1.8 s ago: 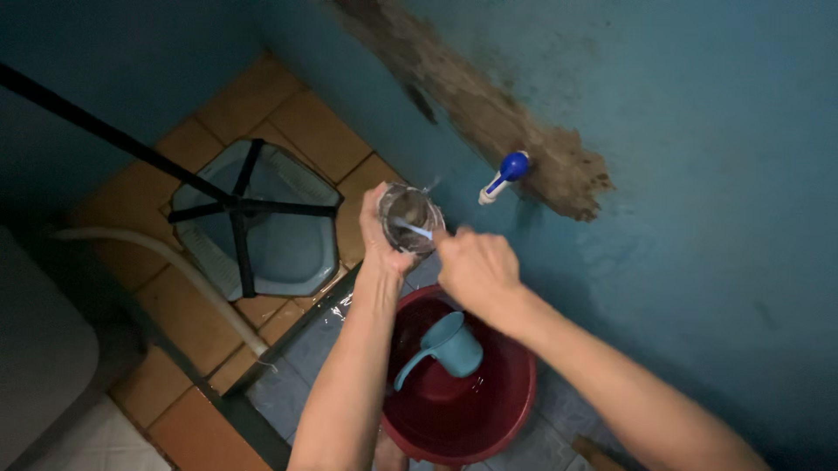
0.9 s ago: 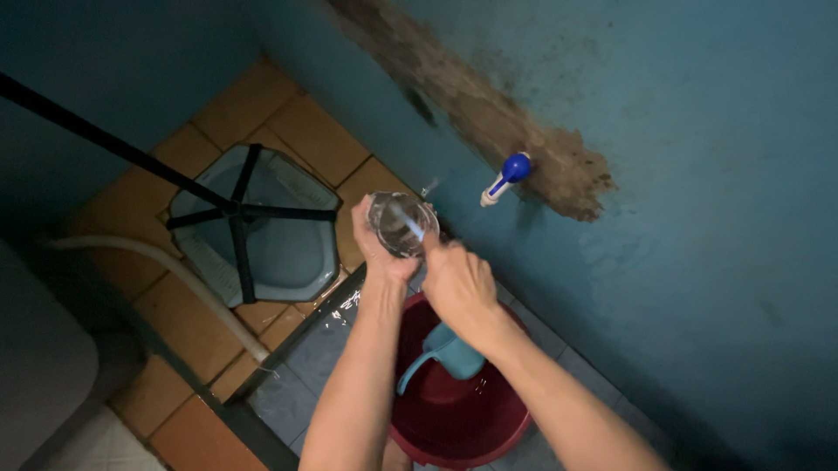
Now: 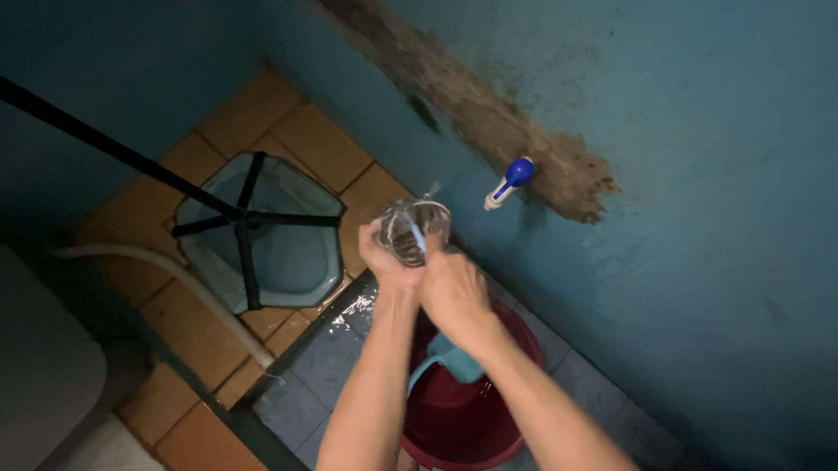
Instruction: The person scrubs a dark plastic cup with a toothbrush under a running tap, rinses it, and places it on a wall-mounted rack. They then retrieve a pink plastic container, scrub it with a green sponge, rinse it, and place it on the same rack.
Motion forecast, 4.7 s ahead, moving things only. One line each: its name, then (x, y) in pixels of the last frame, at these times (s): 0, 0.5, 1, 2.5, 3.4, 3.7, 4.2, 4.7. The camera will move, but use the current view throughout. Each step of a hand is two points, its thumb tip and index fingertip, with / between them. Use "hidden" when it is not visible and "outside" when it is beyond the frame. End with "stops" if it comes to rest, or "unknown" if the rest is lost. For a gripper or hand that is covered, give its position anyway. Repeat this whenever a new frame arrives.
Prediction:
dark translucent plastic cup: (414, 232) (415, 232) (416, 234) (415, 227) (408, 233) (411, 223) (423, 215) (426, 223)
light blue toothbrush: (419, 238) (428, 224) (436, 223) (421, 239) (427, 218) (430, 219) (467, 226) (460, 228)
left hand: (375, 216)/(389, 210) (386, 213)/(402, 214) (387, 214)/(400, 215) (383, 210)/(397, 210) (379, 204)/(396, 201) (382, 201)/(404, 205) (449, 233)/(424, 191) (447, 240)/(418, 201)
right hand: (422, 265)/(435, 244) (455, 241)/(448, 227) (463, 246)/(450, 221) (421, 242)/(417, 241) (450, 242)/(448, 224) (451, 253)/(447, 217) (487, 245)/(483, 236) (471, 249)/(468, 241)

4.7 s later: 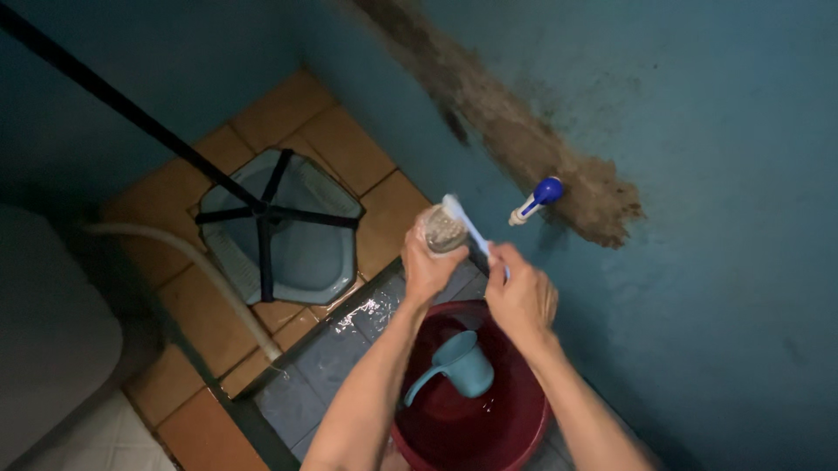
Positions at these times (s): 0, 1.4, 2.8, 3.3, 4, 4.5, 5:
light blue toothbrush: (479, 239) (485, 241) (473, 266) (476, 262) (472, 252) (447, 256) (455, 241)
left hand: (464, 249)/(439, 208) (466, 253)/(443, 207) (465, 254)/(434, 210) (458, 253)/(429, 216) (407, 216)/(439, 214) stops
right hand: (489, 261)/(486, 252) (495, 268)/(494, 261) (495, 275)/(495, 270) (494, 275)/(495, 267) (484, 272)/(485, 258) (468, 275)/(468, 257) (468, 269)/(466, 253)

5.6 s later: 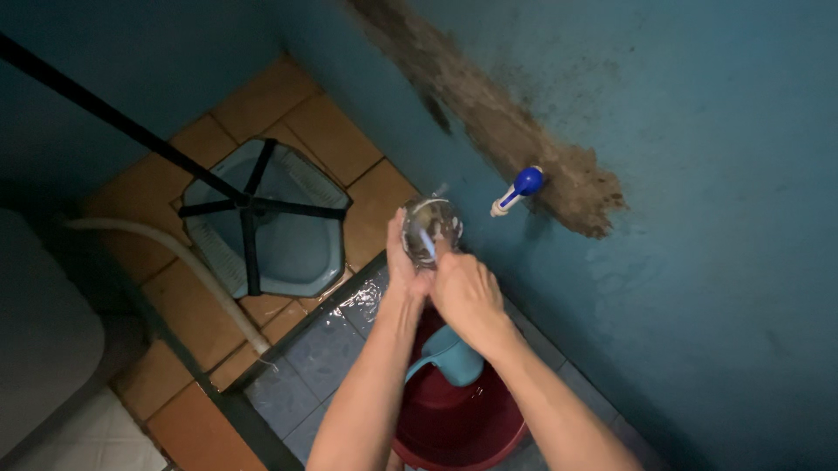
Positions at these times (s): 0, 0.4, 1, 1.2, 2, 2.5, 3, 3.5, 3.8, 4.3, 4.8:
dark translucent plastic cup: (431, 232) (427, 223) (465, 223) (468, 234) (454, 230) (460, 235) (457, 239) (456, 230) (437, 224) (469, 226) (465, 229)
light blue toothbrush: (429, 245) (481, 183) (482, 220) (472, 234) (496, 247) (471, 256) (451, 264) (479, 248) (506, 261) (495, 251) (488, 243)
blue tap handle: (529, 182) (527, 181) (511, 180) stops
left hand: (397, 209)/(424, 210) (392, 214)/(422, 209) (438, 212)/(461, 212) (450, 212)/(465, 218) (427, 219)/(455, 227) (439, 211)/(453, 218) (431, 223)/(441, 226) (435, 202)/(448, 208) (453, 212)/(421, 209) (493, 240)/(467, 205) (484, 244)/(461, 209)
right hand: (441, 267)/(448, 249) (503, 214)/(515, 210) (501, 247)/(502, 240) (482, 268)/(476, 262) (505, 269)/(503, 253) (477, 260)/(479, 265) (465, 270)/(462, 269) (492, 274)/(488, 255) (513, 278)/(509, 271) (505, 277)/(503, 265) (498, 274)/(496, 259)

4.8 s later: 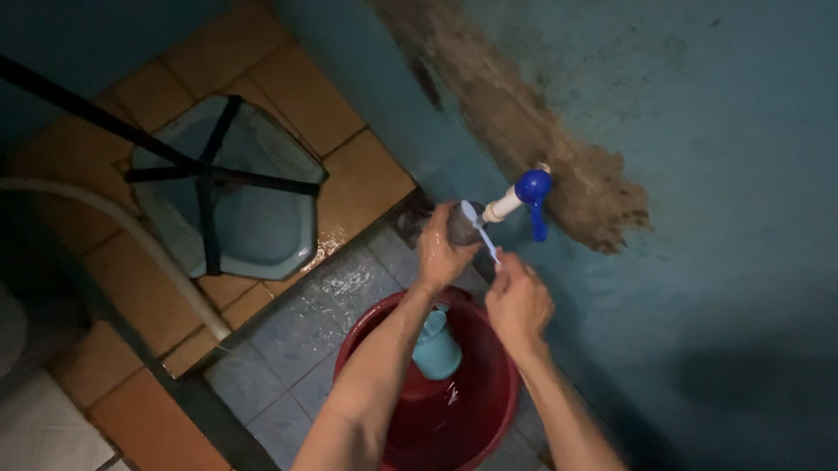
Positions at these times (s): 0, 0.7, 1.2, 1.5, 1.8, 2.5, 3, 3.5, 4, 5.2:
dark translucent plastic cup: (462, 224) (461, 219) (461, 215) (465, 219) (465, 222) (443, 218) (438, 229) (442, 232) (437, 222) (452, 234)
light blue toothbrush: (487, 241) (474, 258) (472, 252) (477, 259) (480, 250) (500, 252) (500, 287) (506, 294) (511, 285) (471, 202)
left hand: (482, 240)/(459, 202) (476, 240)/(454, 200) (473, 239)/(450, 200) (479, 241)/(453, 201) (487, 254)/(429, 181) (404, 205)/(429, 205) (403, 203)/(438, 205) (403, 200)/(435, 202) (402, 209)/(441, 208) (414, 219)/(448, 219)
right hand: (497, 275)/(495, 258) (488, 278)/(487, 259) (493, 279)/(490, 261) (495, 284)/(492, 264) (493, 273)/(490, 257) (506, 276)/(502, 263) (505, 284)/(495, 275) (511, 292)/(500, 283) (507, 294)/(497, 295) (470, 227)/(472, 216)

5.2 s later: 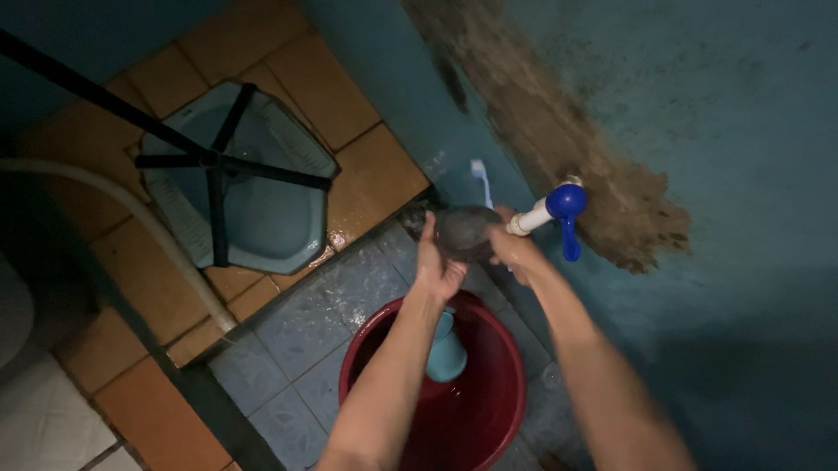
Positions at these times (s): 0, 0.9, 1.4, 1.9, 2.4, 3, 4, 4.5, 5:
dark translucent plastic cup: (466, 233) (472, 234) (486, 213) (468, 224) (383, 303) outside hidden hidden hidden
light blue toothbrush: (488, 200) (479, 219) (577, 289) (558, 172) (533, 242) outside hidden hidden hidden
left hand: (428, 215)/(463, 216) (474, 211)/(472, 216) (503, 239)/(463, 196) (487, 241)/(447, 199) (409, 324)/(343, 282) outside unknown
right hand: (486, 227)/(489, 215) (474, 220)/(467, 212) (579, 312)/(585, 308) (541, 215)/(534, 208) (527, 286)/(513, 271) outside/(267, 466) unknown

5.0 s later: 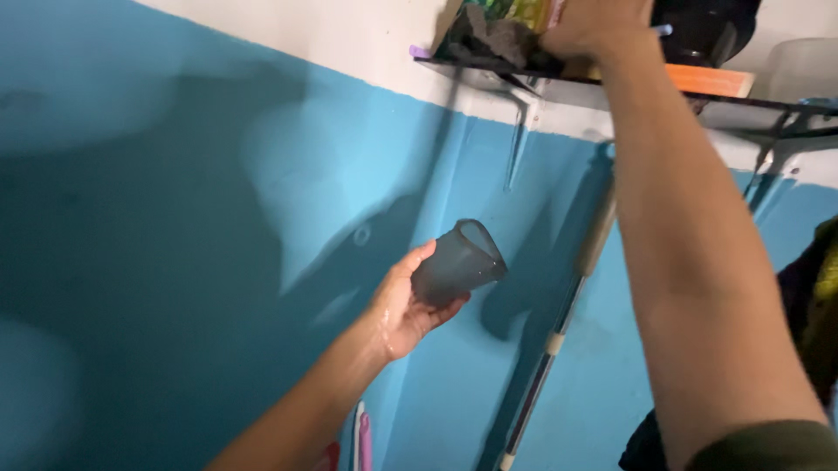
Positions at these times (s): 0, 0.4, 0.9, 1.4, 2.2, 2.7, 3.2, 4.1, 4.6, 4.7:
dark translucent plastic cup: (458, 264) (463, 194) (544, 3) outside (539, 12) (530, 24) (563, 267) hidden hidden hidden
light blue toothbrush: (661, 30) (643, 43) (665, 39) (634, 42) hidden hidden hidden hidden hidden hidden
left hand: (430, 243)/(452, 261) (431, 172)/(459, 194) outside/(528, 1) outside outside/(542, 11) outside/(538, 25) (511, 253)/(546, 262) unknown
right hand: (558, 30)/(572, 5) (565, 12)/(567, 2) outside outside outside outside/(591, 21) unknown

